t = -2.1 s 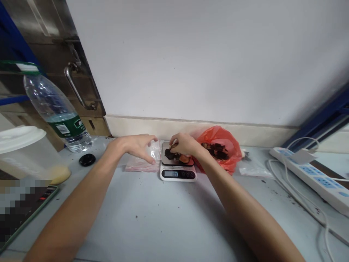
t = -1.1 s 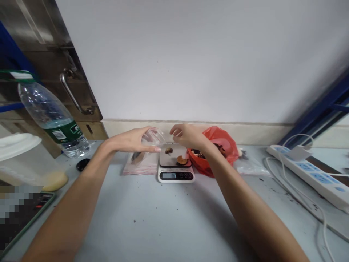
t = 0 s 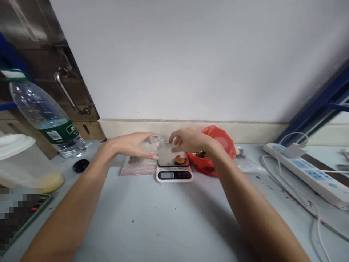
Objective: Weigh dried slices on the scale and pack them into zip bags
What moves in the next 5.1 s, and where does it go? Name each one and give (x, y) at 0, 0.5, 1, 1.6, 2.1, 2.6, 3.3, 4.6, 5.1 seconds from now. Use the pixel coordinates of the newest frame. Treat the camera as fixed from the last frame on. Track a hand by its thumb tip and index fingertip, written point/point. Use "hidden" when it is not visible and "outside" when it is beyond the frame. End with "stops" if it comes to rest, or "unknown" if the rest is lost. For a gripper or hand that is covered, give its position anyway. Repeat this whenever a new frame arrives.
clear zip bag: (144, 151) (146, 155) (160, 149) (173, 149) (172, 153) (171, 145) (219, 132) hidden hidden
bunch of dried brown slices: (135, 159) (135, 163) (159, 160) (172, 158) (171, 161) (168, 152) (214, 141) hidden hidden
orange dried slice: (180, 159) (174, 144) (162, 164) (173, 161) (173, 164) hidden hidden hidden hidden
left hand: (159, 158)/(158, 136) (162, 164)/(162, 143) (165, 136)/(169, 130) (162, 131)/(158, 134) (165, 132)/(159, 139) (157, 128)/(151, 134) (228, 114)/(229, 119) (181, 148)/(183, 150) (179, 150)/(181, 150)
right hand: (173, 151)/(168, 146) (173, 142)/(169, 142) (170, 136)/(175, 136) (176, 134)/(180, 128) (168, 133)/(171, 138) (188, 129)/(189, 133) (218, 135)/(209, 135) (194, 157)/(199, 154) unknown

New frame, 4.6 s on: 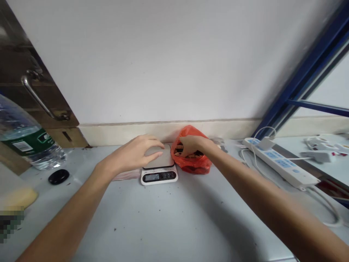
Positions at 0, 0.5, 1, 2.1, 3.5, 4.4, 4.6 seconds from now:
bunch of dried brown slices: hidden hidden (183, 148) (194, 131) (177, 135) (198, 138) (191, 137)
left hand: (161, 151)/(165, 152) (160, 153)/(164, 152) (155, 150)/(159, 149) (147, 153)/(151, 149) (147, 158)/(154, 156) (161, 173)/(170, 181) (150, 161)/(170, 162)

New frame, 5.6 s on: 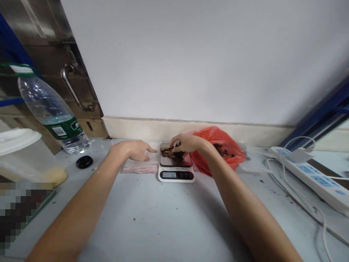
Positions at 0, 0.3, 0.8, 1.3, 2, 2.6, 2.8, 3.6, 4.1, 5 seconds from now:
clear zip bag: hidden hidden hidden hidden hidden hidden (141, 156) (161, 133) (159, 136) (142, 145)
bunch of dried brown slices: (173, 153) (176, 151) (186, 144) (188, 142) (174, 150) stops
left hand: (146, 159)/(154, 152) (133, 162)/(146, 158) (148, 150)/(155, 144) unknown
right hand: (173, 152)/(168, 151) (175, 149)/(171, 147) (182, 141)/(181, 139) (183, 139)/(183, 138) (175, 143)/(172, 144) (180, 132)/(177, 133) (193, 131)/(188, 131) (178, 129)/(173, 129) (171, 134)/(166, 129) (166, 147)/(164, 139)

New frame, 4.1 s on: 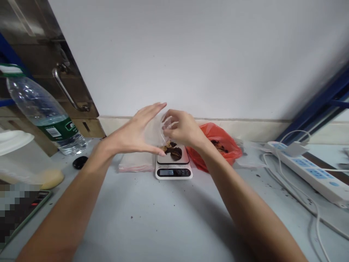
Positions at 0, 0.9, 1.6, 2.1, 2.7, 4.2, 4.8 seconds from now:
clear zip bag: (154, 135) (138, 144) (142, 153) (146, 151) (146, 147) (168, 146) (170, 144)
bunch of dried brown slices: (171, 150) (171, 150) (170, 148) (171, 136) (135, 158) (168, 157) (169, 154)
left hand: (169, 148)/(168, 108) (145, 152)/(145, 131) (150, 163)/(155, 143) (157, 159)/(159, 136) (159, 153)/(159, 132) (162, 126)/(157, 128) (164, 127)/(164, 129)
right hand: (166, 132)/(162, 127) (162, 146)/(161, 137) (172, 149)/(163, 147) (173, 141)/(166, 140) (178, 150)/(171, 143) (178, 134)/(187, 131) (176, 129)/(175, 128)

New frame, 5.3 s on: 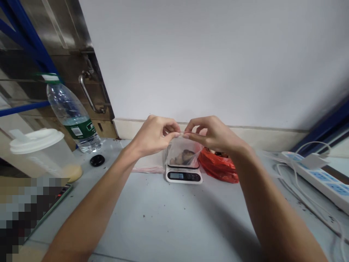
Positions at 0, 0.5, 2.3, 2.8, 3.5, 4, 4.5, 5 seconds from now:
clear zip bag: (184, 151) (177, 145) (276, 164) stops
bunch of dried brown slices: (182, 158) (174, 154) hidden hidden hidden hidden hidden hidden
round dark dried slice: (188, 156) (178, 153) hidden hidden hidden hidden hidden hidden
bunch of dried brown slices: hidden hidden hidden hidden (213, 149) (215, 129) (184, 153) (184, 154)
left hand: (179, 133)/(181, 137) (167, 128)/(167, 131) (214, 162)/(216, 160) (207, 159)/(208, 160) (191, 155)/(195, 157) (170, 157)/(173, 151) (170, 165)/(172, 152) (168, 163)/(169, 146)
right hand: (182, 136)/(187, 141) (192, 137)/(199, 140) (242, 140)/(232, 141) unknown

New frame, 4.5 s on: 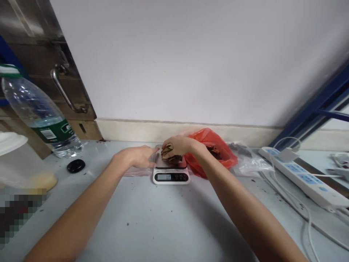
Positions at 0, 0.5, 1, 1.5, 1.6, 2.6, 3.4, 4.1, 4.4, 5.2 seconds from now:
clear zip bag: hidden hidden hidden hidden (136, 162) (131, 155) (143, 145) (160, 147) (158, 137) (143, 149)
left hand: (157, 167)/(160, 152) (155, 165)/(157, 147) (149, 160)/(152, 145) (150, 160)/(153, 147) (151, 159)/(152, 147) (131, 156)/(138, 158) (150, 138)/(144, 128) (165, 132)/(162, 112) (164, 152)/(163, 122) (148, 158)/(152, 140)
right hand: (166, 158)/(161, 153) (172, 142)/(166, 142) (200, 135)/(193, 137) (202, 141)/(194, 138) (200, 146)/(193, 141) (197, 144)/(195, 143) (155, 148)/(149, 145) (164, 137)/(158, 136) (158, 131)/(161, 131) (190, 145)/(180, 145)

